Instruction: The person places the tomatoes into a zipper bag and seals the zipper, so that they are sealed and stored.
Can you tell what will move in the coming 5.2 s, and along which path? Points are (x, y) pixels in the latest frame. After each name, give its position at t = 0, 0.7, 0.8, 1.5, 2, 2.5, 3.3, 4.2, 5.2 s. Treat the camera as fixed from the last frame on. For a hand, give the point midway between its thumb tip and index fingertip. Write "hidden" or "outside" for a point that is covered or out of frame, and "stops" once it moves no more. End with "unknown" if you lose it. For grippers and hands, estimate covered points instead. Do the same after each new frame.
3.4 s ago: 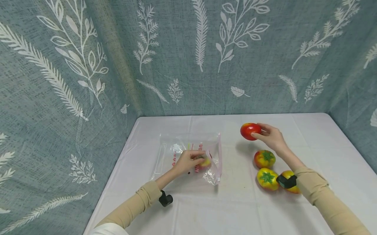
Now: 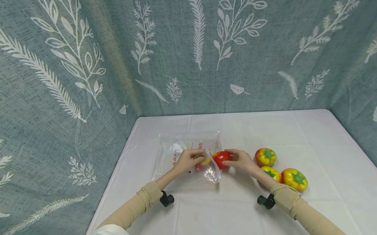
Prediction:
red and yellow tomato: (221, 160) (217, 161) (217, 161) (211, 162) (206, 162) (203, 162) stops
right hand: (215, 155) (211, 156) (211, 156) (204, 158) (201, 158) (199, 157) (201, 156) (207, 152) (223, 142)

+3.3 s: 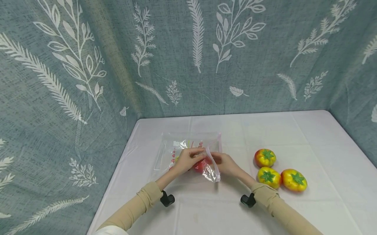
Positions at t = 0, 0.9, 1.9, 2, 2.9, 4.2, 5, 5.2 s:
right hand: (200, 157) (206, 154) (222, 143) (224, 142) (246, 134) (255, 152) stops

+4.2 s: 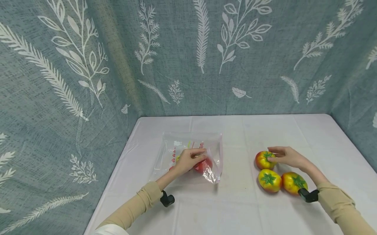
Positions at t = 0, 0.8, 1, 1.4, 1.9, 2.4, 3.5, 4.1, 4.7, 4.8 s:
yellow-red tomato with green stem: (266, 160) (266, 160) (265, 160) (264, 160) (265, 156) (267, 147) (263, 141) (253, 142) (244, 141) (243, 141)
right hand: (257, 153) (256, 154) (256, 154) (255, 153) (257, 149) (261, 143) (258, 137) (248, 138) (240, 137) (239, 137)

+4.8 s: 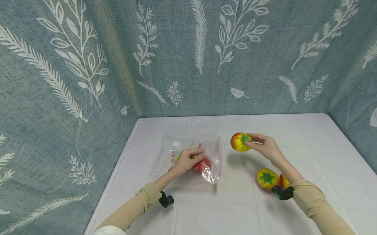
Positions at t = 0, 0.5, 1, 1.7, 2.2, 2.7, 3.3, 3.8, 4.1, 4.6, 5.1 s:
yellow-red tomato with green stem: (241, 142) (237, 143) (233, 145) (226, 149) (222, 153) (218, 153) (214, 154) (212, 154) (211, 154) (208, 153) (207, 153)
right hand: (237, 137) (233, 139) (229, 140) (222, 145) (217, 148) (214, 149) (210, 149) (207, 149) (206, 149) (204, 149) (203, 150)

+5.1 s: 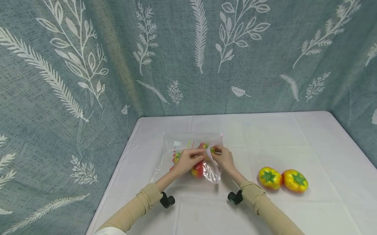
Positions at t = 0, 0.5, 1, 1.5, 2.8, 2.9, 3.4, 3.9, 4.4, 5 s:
yellow-red tomato with green stem: (207, 152) (204, 153) (201, 152) stops
right hand: (204, 149) (202, 150) (200, 150) (202, 150) (219, 146) (222, 146) (231, 147) (242, 145) (259, 151) (274, 154)

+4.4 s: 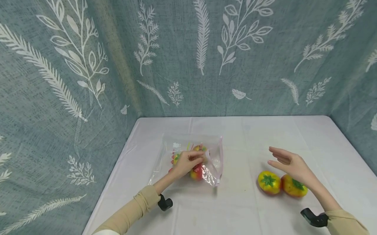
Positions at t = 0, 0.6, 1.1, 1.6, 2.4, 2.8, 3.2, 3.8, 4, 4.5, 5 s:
yellow-red tomato with green stem: (294, 185) (294, 185) (294, 185) (294, 185) (294, 185) (294, 186) (296, 186) (298, 183) (299, 180) (300, 175) (298, 169)
right hand: (259, 154) (274, 158) (280, 163) (282, 170) (280, 178) (280, 178) (281, 178) (285, 175) (286, 173) (288, 167) (288, 161)

